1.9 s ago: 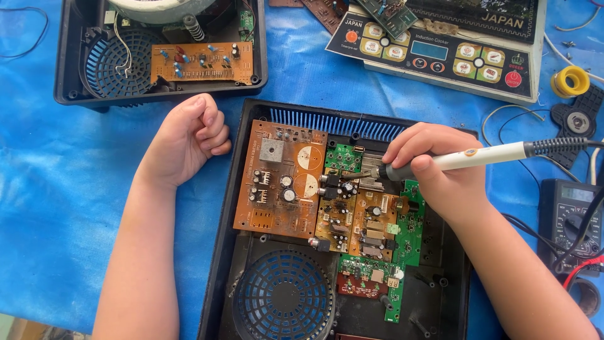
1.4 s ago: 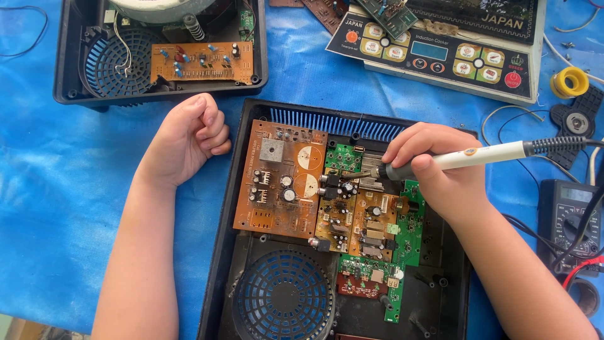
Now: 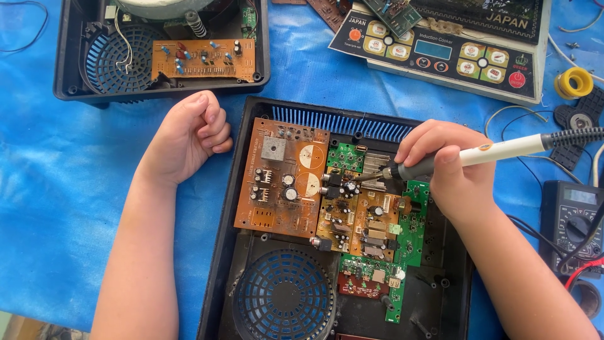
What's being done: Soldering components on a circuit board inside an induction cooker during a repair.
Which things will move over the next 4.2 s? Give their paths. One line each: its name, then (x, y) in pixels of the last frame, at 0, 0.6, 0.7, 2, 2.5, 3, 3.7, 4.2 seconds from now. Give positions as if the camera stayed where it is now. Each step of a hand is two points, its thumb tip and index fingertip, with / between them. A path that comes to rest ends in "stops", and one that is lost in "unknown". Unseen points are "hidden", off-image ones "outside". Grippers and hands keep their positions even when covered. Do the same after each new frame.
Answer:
white and grey soldering iron: (483, 153) (486, 152) (486, 152) (533, 150) (465, 203) (450, 238) (450, 242) (476, 210)
right hand: (446, 149)/(409, 168) (449, 148)/(410, 168) (449, 148)/(410, 168) (499, 132)/(449, 167) (408, 188)/(393, 205) (388, 226)/(383, 221) (388, 228)/(382, 221) (411, 190)/(394, 214)

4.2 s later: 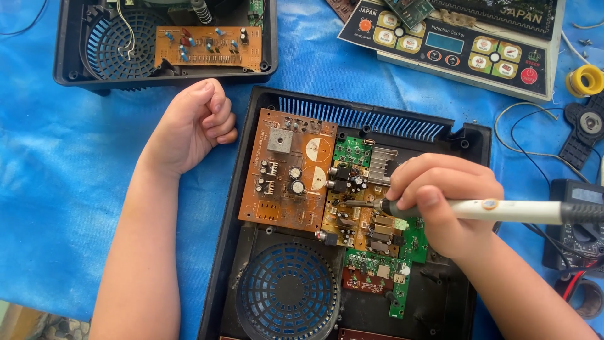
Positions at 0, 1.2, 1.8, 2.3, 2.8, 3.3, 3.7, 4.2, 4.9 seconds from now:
white and grey soldering iron: (489, 209) (471, 205) (478, 188) (477, 179) (480, 190) (464, 196) (479, 204) (448, 228) (429, 268)
right hand: (423, 187)/(403, 211) (410, 187)/(393, 208) (420, 165)/(399, 199) (420, 156)/(400, 193) (423, 171)/(400, 200) (408, 186)/(387, 205) (427, 200)/(399, 217) (379, 233)/(377, 232) (354, 263)/(364, 250)

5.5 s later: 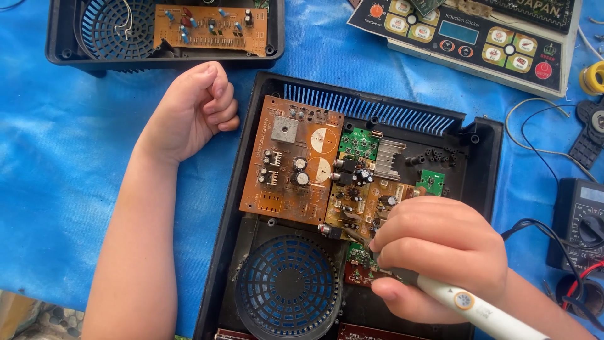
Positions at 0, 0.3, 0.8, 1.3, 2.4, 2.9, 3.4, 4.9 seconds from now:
white and grey soldering iron: (462, 301) (434, 297) (421, 308) (543, 282) (496, 206) (487, 199) (486, 198) (464, 230)
right hand: (379, 284)/(385, 263) (356, 282)/(375, 262) (344, 287)/(371, 267) (450, 242)/(427, 250) (434, 178)/(411, 211) (427, 172)/(405, 206) (428, 173)/(405, 207) (403, 209)/(389, 235)

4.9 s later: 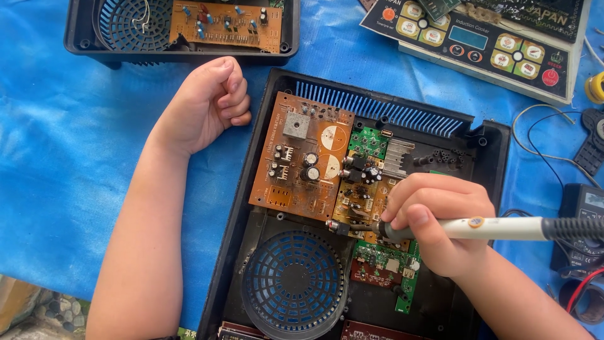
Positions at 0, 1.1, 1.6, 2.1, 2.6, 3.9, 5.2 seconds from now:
white and grey soldering iron: (475, 227) (450, 281) (478, 270) (548, 267) (546, 253) (553, 262) (554, 288)
right hand: (416, 204)/(399, 231) (380, 246)/(394, 259) (412, 240)/(412, 261) (483, 228)/(446, 261) (500, 225)/(514, 217) (479, 254)/(485, 236) (477, 267)/(490, 253)

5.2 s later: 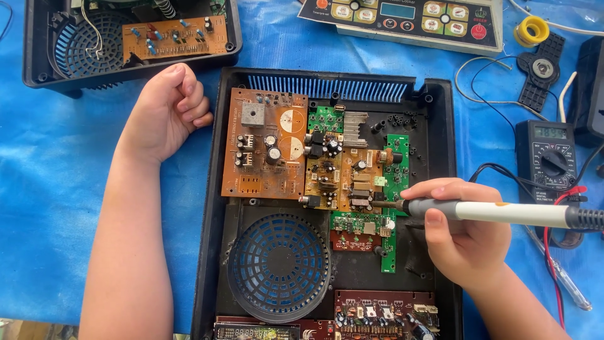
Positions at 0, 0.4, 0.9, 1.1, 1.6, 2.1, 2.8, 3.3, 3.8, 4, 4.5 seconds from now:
white and grey soldering iron: (497, 212) (497, 215) (502, 219) (501, 220) (503, 224) (498, 230) (496, 230) (500, 229) stops
right hand: (431, 211)/(440, 195) (431, 213)/(441, 198) (435, 215)/(444, 200) (435, 217)/(443, 201) (434, 219)/(443, 202) (431, 225)/(437, 205) (429, 224)/(435, 205) (432, 223)/(438, 204) stops

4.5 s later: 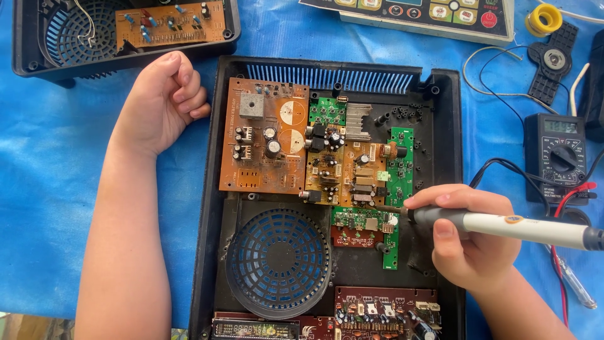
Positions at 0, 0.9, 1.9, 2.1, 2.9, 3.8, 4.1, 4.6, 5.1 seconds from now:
white and grey soldering iron: (512, 226) (492, 254) (482, 264) (518, 267) (488, 256) (508, 249) (506, 245) (514, 248) (550, 233)
left hand: (182, 58)/(182, 83) (181, 59)/(181, 84) (153, 43)/(161, 99) (131, 42)/(153, 101) (101, 46)/(149, 100) (106, 46)/(150, 100) stops
right hand: (441, 222)/(448, 202) (424, 239)/(427, 221) (415, 249)/(415, 228) (434, 254)/(432, 233) (421, 257)/(415, 238) (437, 249)/(433, 230) (436, 246)/(434, 229) (443, 246)/(440, 228) (499, 224)/(498, 210)

